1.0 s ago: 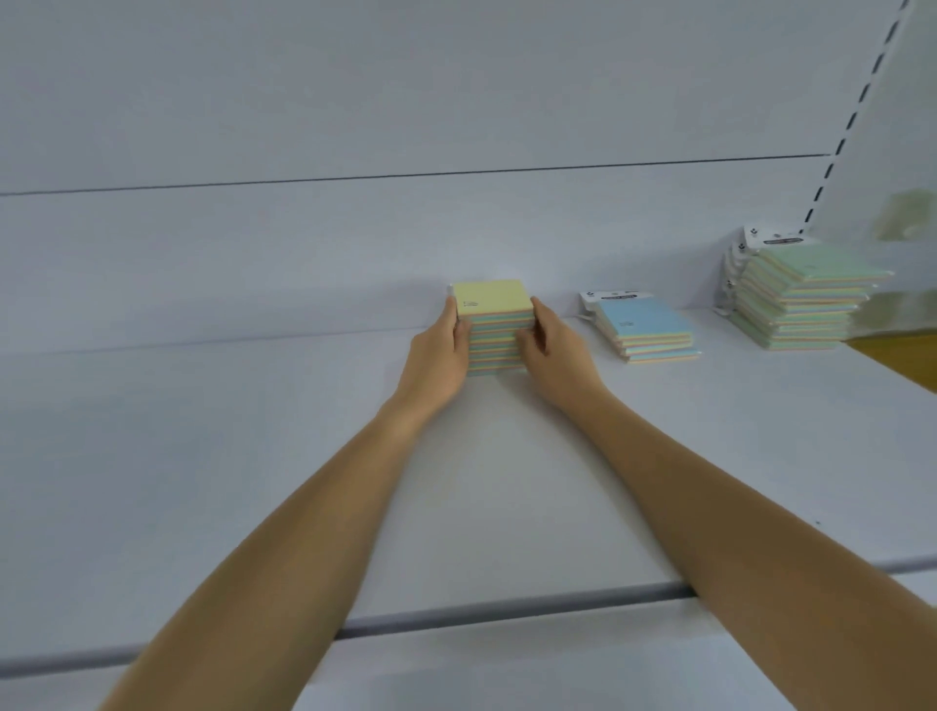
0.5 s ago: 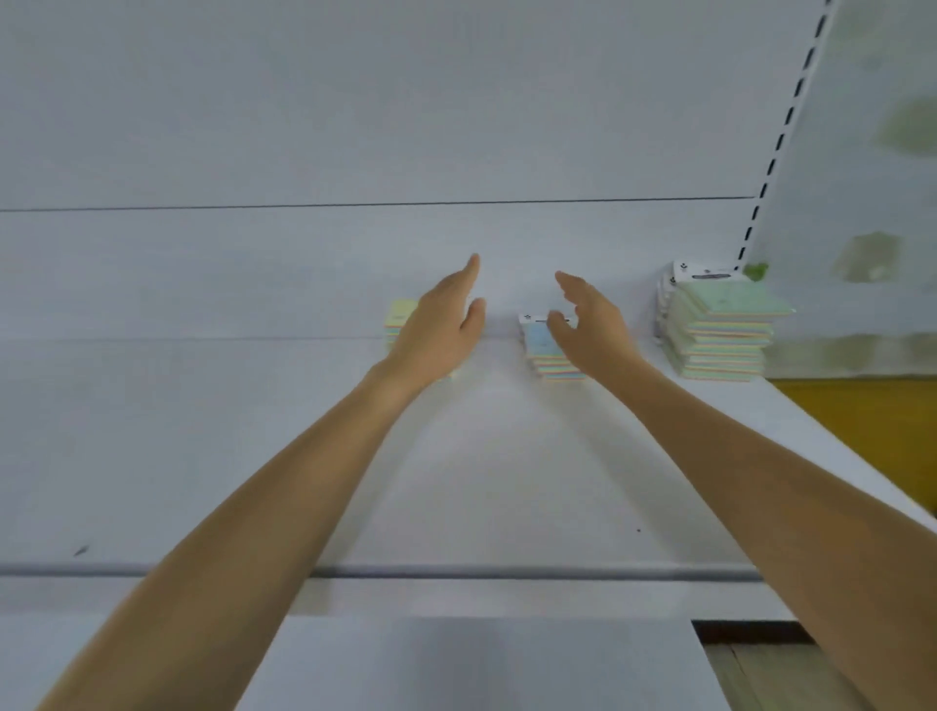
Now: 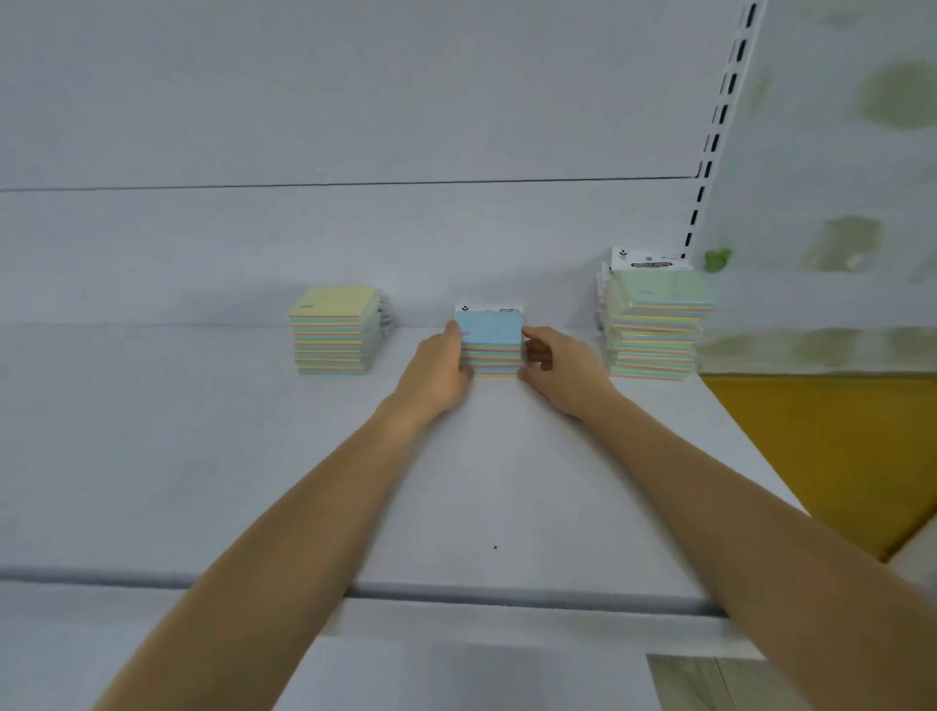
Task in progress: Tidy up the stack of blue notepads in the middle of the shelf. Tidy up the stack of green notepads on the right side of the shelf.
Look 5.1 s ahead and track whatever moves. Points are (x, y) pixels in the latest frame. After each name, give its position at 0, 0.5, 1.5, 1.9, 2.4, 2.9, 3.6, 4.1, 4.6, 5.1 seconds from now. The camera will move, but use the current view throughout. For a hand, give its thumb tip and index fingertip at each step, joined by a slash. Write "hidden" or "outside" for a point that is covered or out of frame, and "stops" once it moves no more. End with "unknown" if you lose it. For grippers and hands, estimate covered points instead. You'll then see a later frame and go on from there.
left hand: (464, 366)/(454, 331) (467, 351)/(464, 350) (462, 339)/(446, 296) (563, 322)/(548, 262) (635, 305)/(633, 284) (633, 322)/(622, 289) (638, 314)/(622, 279) (628, 349)/(616, 317) (624, 349)/(617, 322) (628, 369)/(615, 343)
right hand: (525, 373)/(516, 334) (526, 359)/(520, 347) (527, 342)/(538, 306) (690, 285)/(712, 237) (689, 322)/(697, 282) (692, 320)/(686, 285) (693, 324)/(686, 295) (680, 347)/(678, 319) (687, 361)/(679, 323) (665, 368)/(672, 331)

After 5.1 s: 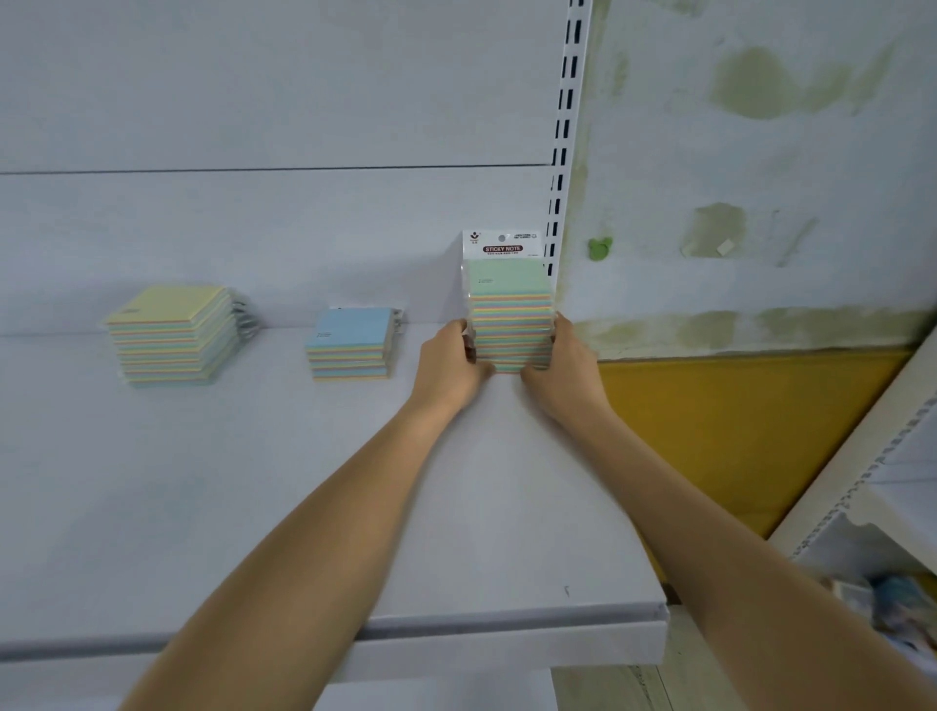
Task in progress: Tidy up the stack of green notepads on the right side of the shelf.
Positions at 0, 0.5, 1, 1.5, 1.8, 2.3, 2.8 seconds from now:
left hand: (492, 365)/(483, 338) (490, 357)/(487, 333) (483, 349)/(485, 330) (479, 340)/(486, 324) (475, 342)/(485, 336) (481, 321)/(484, 303) (476, 306)/(482, 287)
right hand: (528, 363)/(538, 324) (541, 362)/(544, 322) (546, 352)/(553, 314) (551, 339)/(539, 334) (550, 344)/(538, 341) (554, 331)/(543, 317) (550, 323)/(558, 287)

